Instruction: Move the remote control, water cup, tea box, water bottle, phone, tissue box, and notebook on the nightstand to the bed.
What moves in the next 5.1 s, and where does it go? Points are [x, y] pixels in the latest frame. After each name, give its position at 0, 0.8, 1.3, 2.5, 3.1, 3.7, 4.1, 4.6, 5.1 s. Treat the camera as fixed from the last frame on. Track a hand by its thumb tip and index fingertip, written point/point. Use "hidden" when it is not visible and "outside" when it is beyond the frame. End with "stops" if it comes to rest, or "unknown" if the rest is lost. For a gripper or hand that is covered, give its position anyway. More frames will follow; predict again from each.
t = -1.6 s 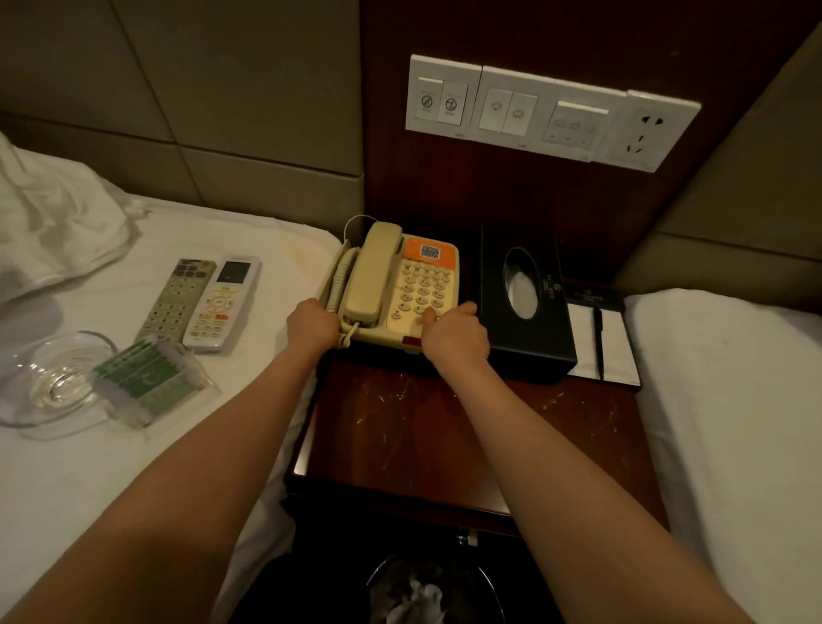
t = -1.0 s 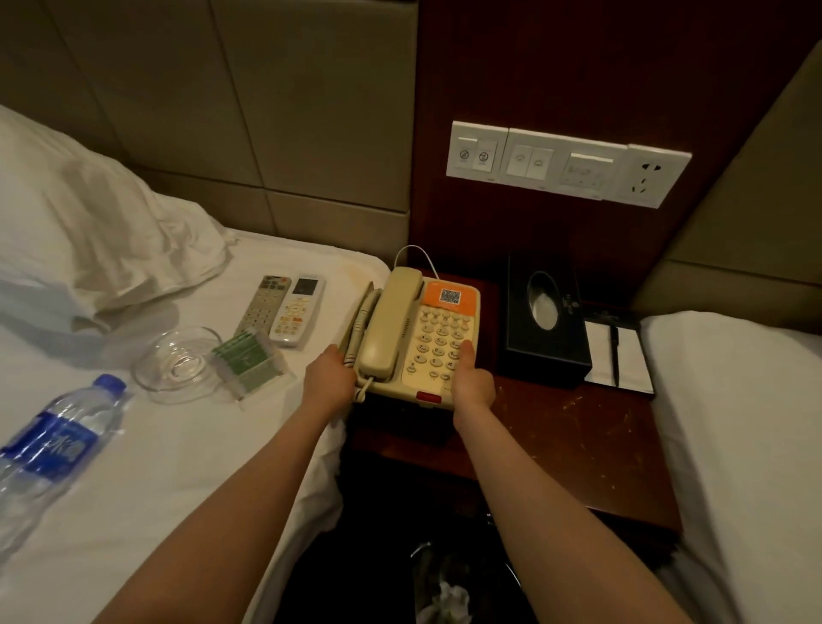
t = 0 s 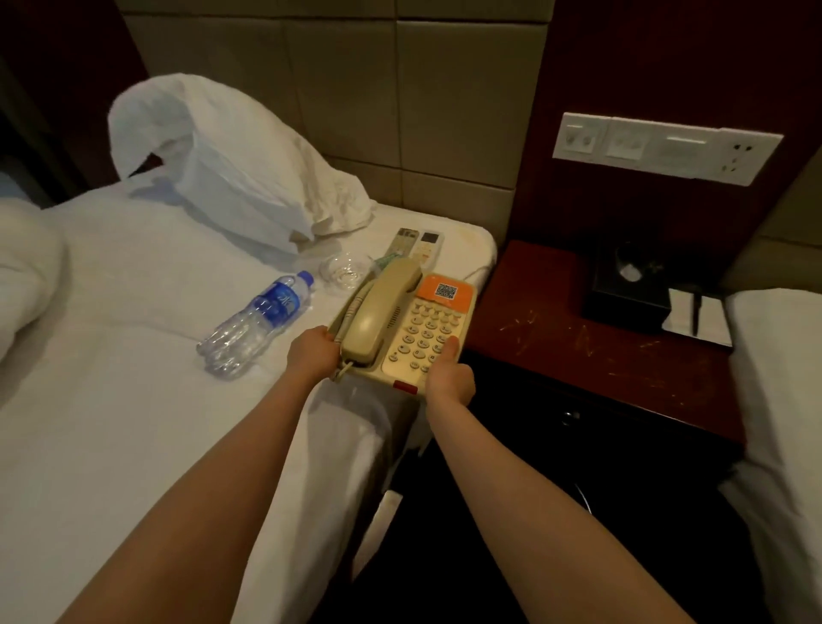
beige corded telephone: [403, 327] [337, 343] [333, 348] [322, 356] stops
black tissue box: [629, 283] [629, 283] [629, 283] [629, 283] [627, 272] [621, 279] [609, 271] [561, 244] [423, 240]
left hand: [330, 342]/[329, 346] [249, 364]/[255, 361] [252, 364]/[254, 350] [531, 276]/[550, 280] [613, 304]/[622, 275] [604, 316]/[626, 275] [596, 315]/[619, 274] [550, 304]/[570, 253] [422, 312]/[433, 255]
right hand: [452, 335]/[435, 366] [374, 355]/[368, 384] [361, 350]/[360, 386] [610, 302]/[611, 321] [640, 318]/[645, 284] [635, 322]/[631, 279] [628, 320]/[622, 277] [586, 306]/[574, 257] [456, 303]/[439, 256]

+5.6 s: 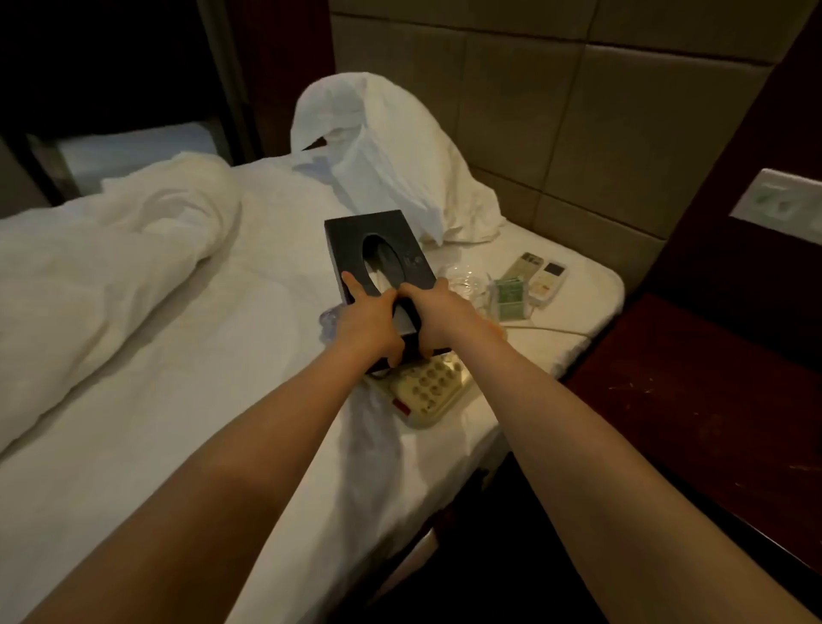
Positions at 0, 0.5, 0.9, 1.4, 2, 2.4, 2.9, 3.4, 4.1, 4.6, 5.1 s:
black tissue box: [381, 277] [257, 345] [267, 365] [283, 368] stops
left hand: [390, 360]/[394, 295] [286, 424]/[277, 353] [301, 441]/[289, 373] [324, 436]/[289, 355] [513, 377]/[500, 297] [659, 412]/[658, 332] [802, 462]/[817, 395] outside outside outside [817, 402]/[794, 388]
right hand: [422, 345]/[399, 294] [311, 400]/[282, 354] [315, 416]/[293, 373] [355, 410]/[318, 344] [552, 378]/[549, 302] [700, 413]/[713, 345] outside outside outside outside outside

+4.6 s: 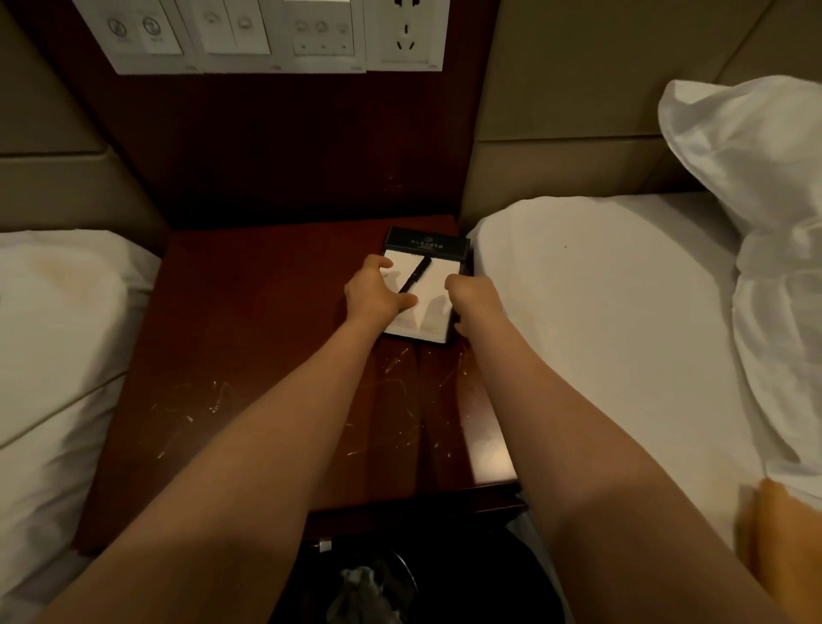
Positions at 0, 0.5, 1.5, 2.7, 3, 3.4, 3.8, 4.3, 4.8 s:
notepad in black holder with pen: [421, 286] [377, 286] [46, 511] hidden hidden hidden hidden hidden hidden
left hand: [413, 294]/[385, 262] [358, 293]/[341, 283] outside unknown
right hand: [448, 285]/[452, 287] [407, 285]/[403, 291] [100, 495]/[131, 484] unknown

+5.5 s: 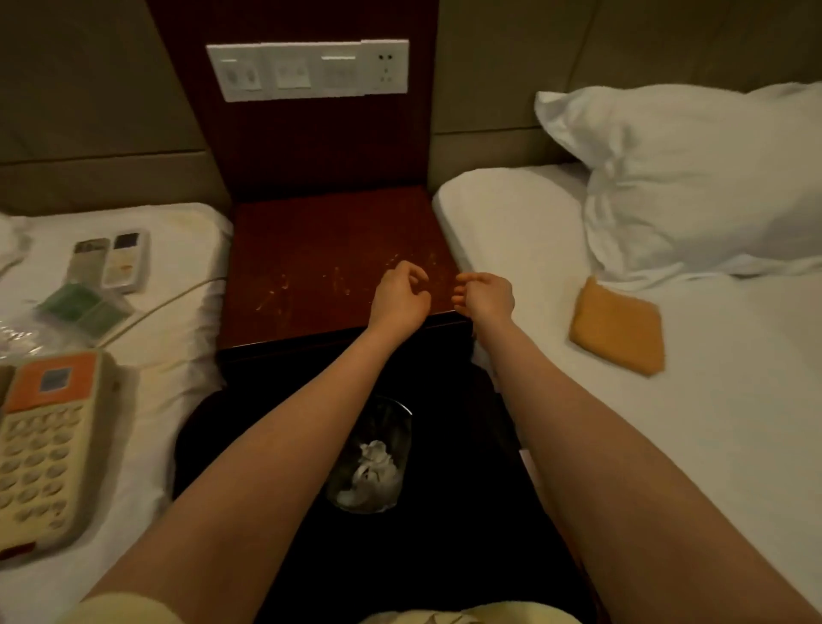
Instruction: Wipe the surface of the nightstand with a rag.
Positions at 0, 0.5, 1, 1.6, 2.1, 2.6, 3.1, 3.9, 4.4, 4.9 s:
orange rag: [618, 328] [618, 328] [564, 310] [378, 282] [296, 241] [297, 253] [281, 224] [338, 219] [408, 215] [418, 218]
left hand: [422, 288]/[424, 275] [557, 313]/[543, 309] [568, 294]/[545, 299] [341, 266]/[336, 252] [255, 215]/[240, 200] [278, 236]/[268, 225] [265, 212]/[253, 198] [324, 204]/[313, 191] [392, 198]/[385, 185] [410, 202]/[404, 189]
right hand: [473, 290]/[453, 284] [651, 342]/[671, 341] [596, 293]/[594, 294] [383, 276]/[390, 285] [293, 226]/[301, 236] [283, 237]/[281, 218] [266, 221]/[259, 197] [325, 208]/[321, 191] [391, 202]/[391, 187] [409, 206]/[409, 191]

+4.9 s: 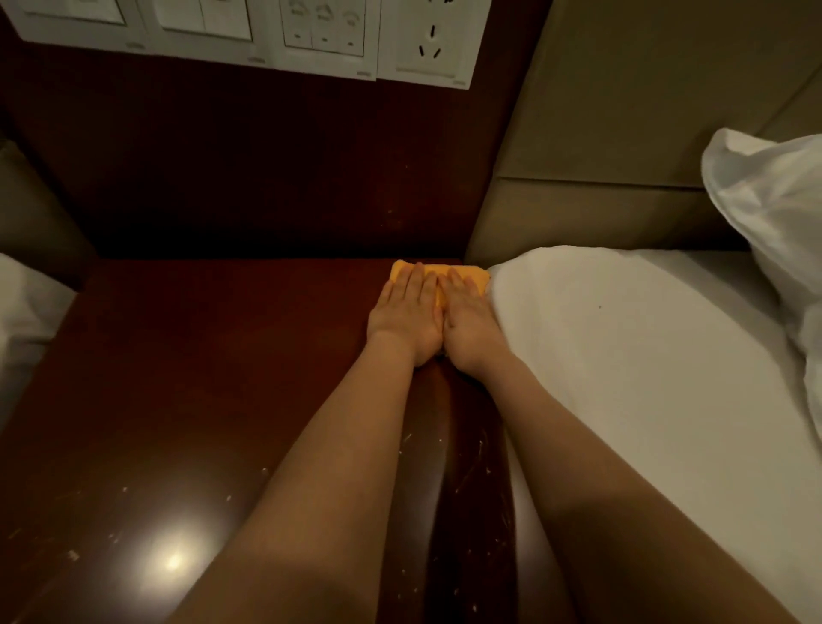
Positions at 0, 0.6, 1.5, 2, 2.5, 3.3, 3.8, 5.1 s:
orange rag: [439, 296] [458, 386] [504, 573] [484, 521] [451, 471] [146, 468] [52, 534] [331, 582]
left hand: [439, 298]/[429, 266] [464, 393]/[450, 347] [499, 593]/[479, 505] [478, 525]/[462, 450] [434, 466]/[423, 405] [108, 482]/[109, 417] [14, 556]/[4, 481] [312, 600]/[287, 514]
right hand: [437, 303]/[438, 270] [459, 396]/[463, 350] [496, 589]/[503, 507] [473, 525]/[480, 453] [432, 468]/[437, 408] [107, 485]/[123, 413] [12, 559]/[26, 474] [310, 603]/[310, 511]

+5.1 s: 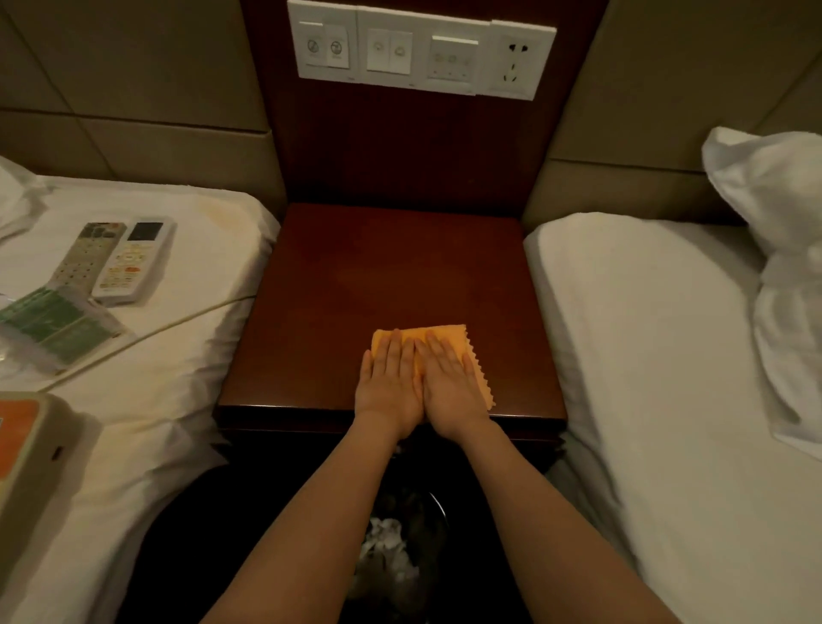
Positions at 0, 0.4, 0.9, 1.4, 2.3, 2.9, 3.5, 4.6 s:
orange rag: [428, 365] [521, 379] [522, 404] [449, 409] [407, 414] [403, 408] [365, 433] [247, 333]
left hand: [419, 366]/[406, 331] [518, 384]/[509, 347] [510, 405]/[504, 363] [440, 433]/[431, 375] [371, 435]/[386, 376] [370, 431]/[385, 373] [320, 464]/[331, 420] [212, 255]/[237, 279]
right hand: [417, 370]/[417, 333] [514, 391]/[521, 352] [509, 409]/[518, 368] [432, 424]/[440, 374] [404, 437]/[394, 380] [411, 450]/[410, 416] [366, 459]/[347, 426] [250, 321]/[248, 275]

